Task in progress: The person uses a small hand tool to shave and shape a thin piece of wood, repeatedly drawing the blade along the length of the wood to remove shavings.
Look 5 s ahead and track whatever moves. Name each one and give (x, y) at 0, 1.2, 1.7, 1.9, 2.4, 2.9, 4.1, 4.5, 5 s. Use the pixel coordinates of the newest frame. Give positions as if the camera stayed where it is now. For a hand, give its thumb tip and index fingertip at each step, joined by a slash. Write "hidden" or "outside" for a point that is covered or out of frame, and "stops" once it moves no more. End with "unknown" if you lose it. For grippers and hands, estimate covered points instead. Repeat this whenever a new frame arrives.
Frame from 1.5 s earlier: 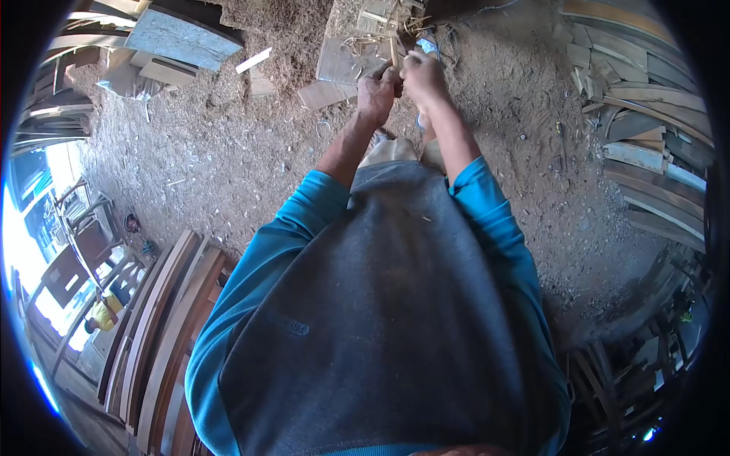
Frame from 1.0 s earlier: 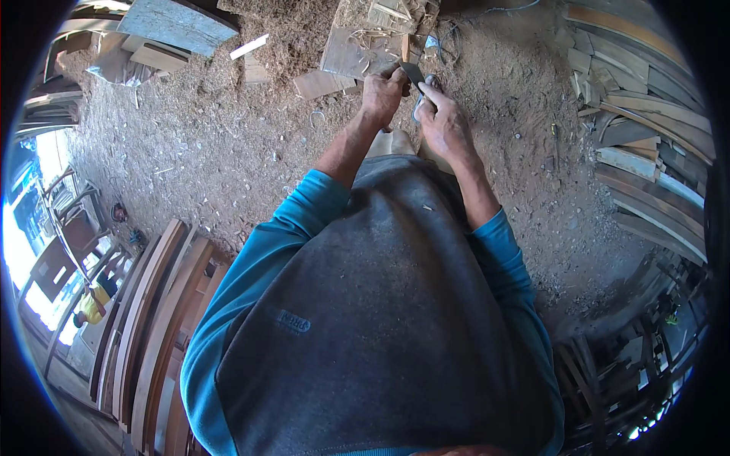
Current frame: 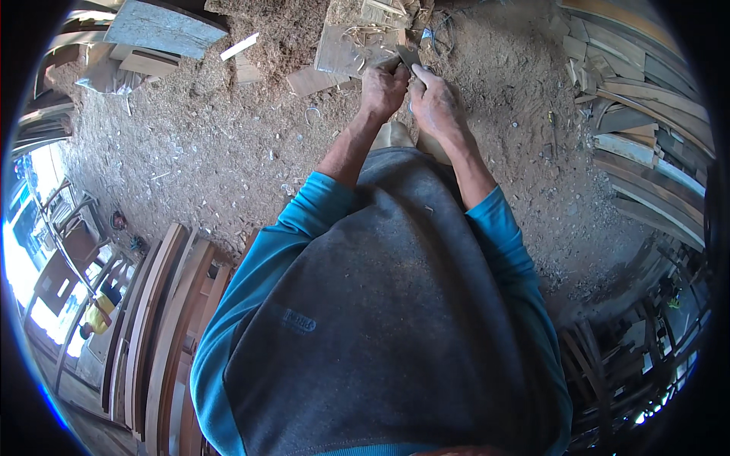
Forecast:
carving knife with dark blade: (411, 60) (428, 44) (412, 60) (411, 55) (411, 61) (409, 42) (410, 41) (411, 50) (408, 38)
right hand: (418, 79)/(417, 68) (432, 57)/(431, 49) (421, 78)/(419, 69) (419, 74)/(420, 65) (418, 80)/(416, 72) (412, 56)/(413, 48) (416, 55)/(418, 50) (413, 67)/(416, 58) (412, 49)/(414, 49)

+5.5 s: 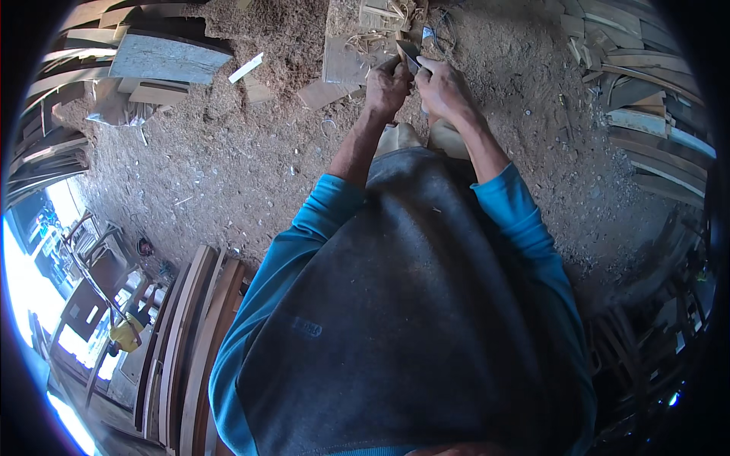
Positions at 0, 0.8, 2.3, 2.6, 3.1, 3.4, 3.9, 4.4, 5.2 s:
carving knife with dark blade: (413, 56) (409, 63) (441, 79) (434, 66) (433, 74) (421, 70) (415, 58) (425, 74) (411, 54)
thin wooden stick: (403, 56) (400, 47) (418, 56) (410, 49) (418, 51) (406, 51) stops
left hand: (403, 65)/(411, 67) (402, 61)/(410, 60) (419, 63)/(425, 66) (415, 55)/(422, 56) (422, 65)/(419, 56) (406, 61)/(403, 52) (403, 59)/(400, 49) stops
right hand: (419, 71)/(420, 65) (419, 83)/(418, 69) (441, 94)/(437, 80) (445, 83)/(440, 65) (434, 87)/(429, 75) (434, 86)/(430, 76) (425, 75)/(425, 68) (439, 90)/(435, 75) (418, 64)/(418, 58)

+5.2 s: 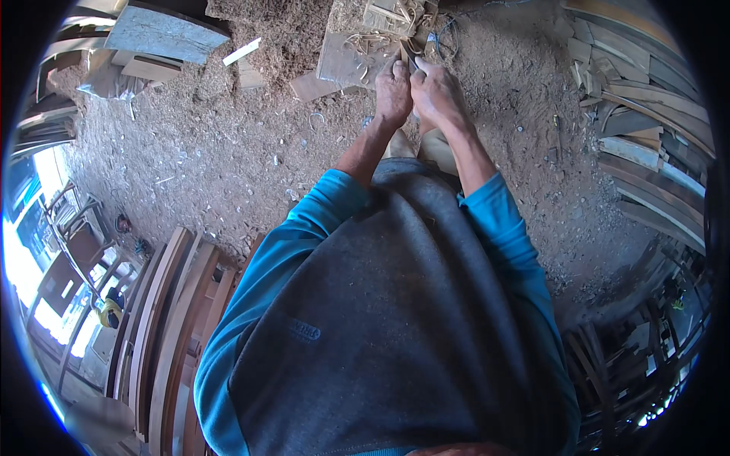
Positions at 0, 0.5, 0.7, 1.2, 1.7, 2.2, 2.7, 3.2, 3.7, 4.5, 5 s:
carving knife with dark blade: (412, 59) (424, 72) (422, 85) (421, 73) (437, 47) (421, 78) (420, 49) (418, 78) (434, 49) (418, 79) (416, 70)
left hand: (399, 63)/(404, 51) (409, 79)/(406, 75) (413, 82)/(412, 74) (406, 63)/(418, 61) (411, 60)/(422, 73) (399, 63)/(415, 71) (404, 64)/(414, 71) (400, 64)/(416, 70) (405, 60)/(416, 71) (425, 85)/(416, 66) (409, 75)/(411, 65)
right hand: (418, 71)/(418, 64) (433, 93)/(431, 84) (432, 108)/(430, 91) (428, 94)/(429, 80) (446, 62)/(441, 56) (432, 102)/(429, 87) (430, 64)/(431, 53) (430, 95)/(429, 84) (444, 62)/(440, 57) (429, 100)/(428, 88) (427, 83)/(427, 72)

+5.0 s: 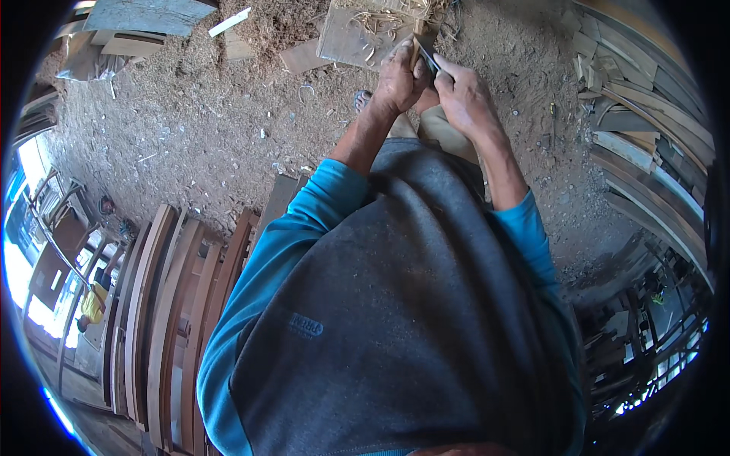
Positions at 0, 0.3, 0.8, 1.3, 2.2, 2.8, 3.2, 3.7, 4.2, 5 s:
carving knife with dark blade: (429, 56) (435, 47) (432, 35) (432, 35) (431, 54) (440, 46) (435, 52) (457, 39) (438, 75) (431, 79)
thin wooden stick: (416, 42) (417, 46) (419, 41) (420, 39) (420, 34) (404, 50) (410, 72) (410, 42) (420, 44) (421, 49)
left hand: (420, 60)/(421, 49) (422, 50)/(423, 54) (415, 44)/(431, 52) (416, 46)/(420, 41) (426, 55)/(419, 50) (412, 58)/(423, 55) (368, 51)/(395, 63) (403, 63)/(409, 67) (419, 63)/(422, 49) (419, 66)/(423, 50)
right hand: (441, 72)/(440, 59) (445, 61)/(446, 46) (437, 51)/(440, 41) (440, 52)/(442, 42) (443, 72)/(442, 55) (436, 70)/(441, 79) (437, 88)/(441, 83) (455, 66)/(466, 52) (444, 103)/(443, 83) (436, 105)/(435, 85)

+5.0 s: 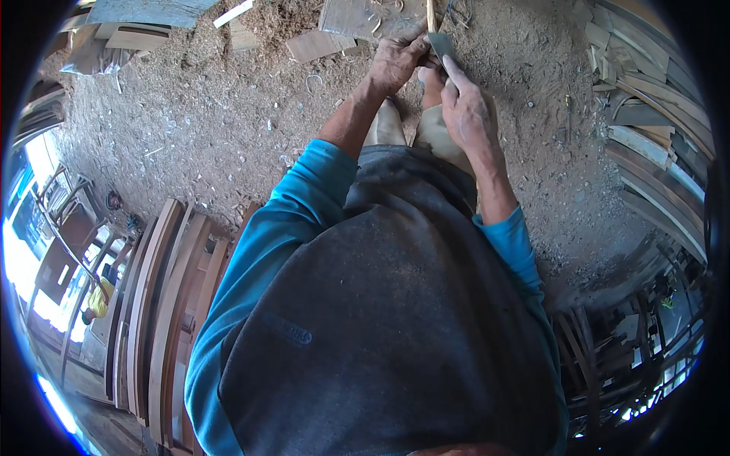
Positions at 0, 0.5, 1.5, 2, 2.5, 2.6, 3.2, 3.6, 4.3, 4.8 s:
carving knife with dark blade: (443, 50) (438, 49) (442, 51) (450, 8) (444, 36) (442, 30) (440, 52) (441, 25) (442, 23) (458, 24)
right hand: (450, 77)/(447, 58) (439, 78)/(442, 57) (443, 84)/(442, 62) (449, 28)/(449, 15) (445, 69)/(446, 47) (443, 62)/(444, 41) (445, 84)/(445, 61) (439, 55)/(440, 39) (442, 52)/(442, 36) (461, 53)/(462, 33)

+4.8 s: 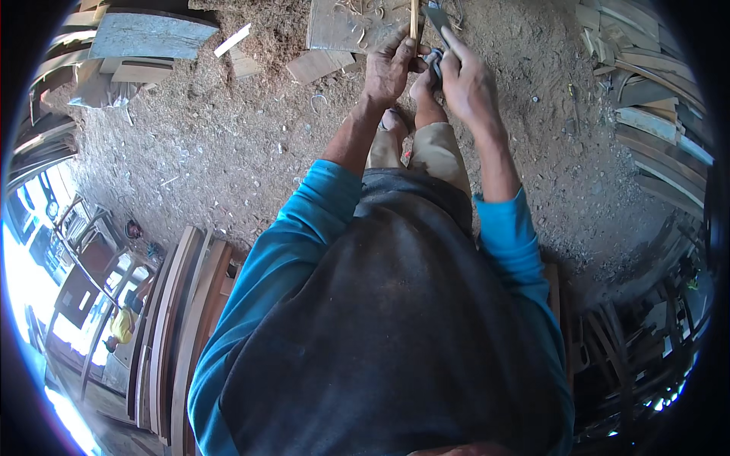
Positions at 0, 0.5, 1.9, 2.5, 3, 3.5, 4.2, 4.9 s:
carving knife with dark blade: (440, 23) (421, 44) (421, 27) (422, 37) (434, 1) (431, 61) (431, 35) (426, 39)
thin wooden stick: (414, 25) (413, 19) (418, 8) (417, 13) (411, 22) (416, 26) (427, 9) (414, 10)
left hand: (413, 41)/(419, 29) (414, 42)/(423, 40) (412, 40)/(421, 32) (409, 37)/(418, 31) (406, 40)/(423, 47) (416, 45)/(418, 35) (420, 51)/(426, 48) (417, 44)/(419, 33)
right hand: (448, 52)/(446, 32) (426, 73)/(424, 52) (425, 55)/(425, 36) (428, 67)/(426, 45) (445, 15)/outside (440, 89)/(437, 67) (438, 75)/(431, 55) (437, 64)/(433, 41)

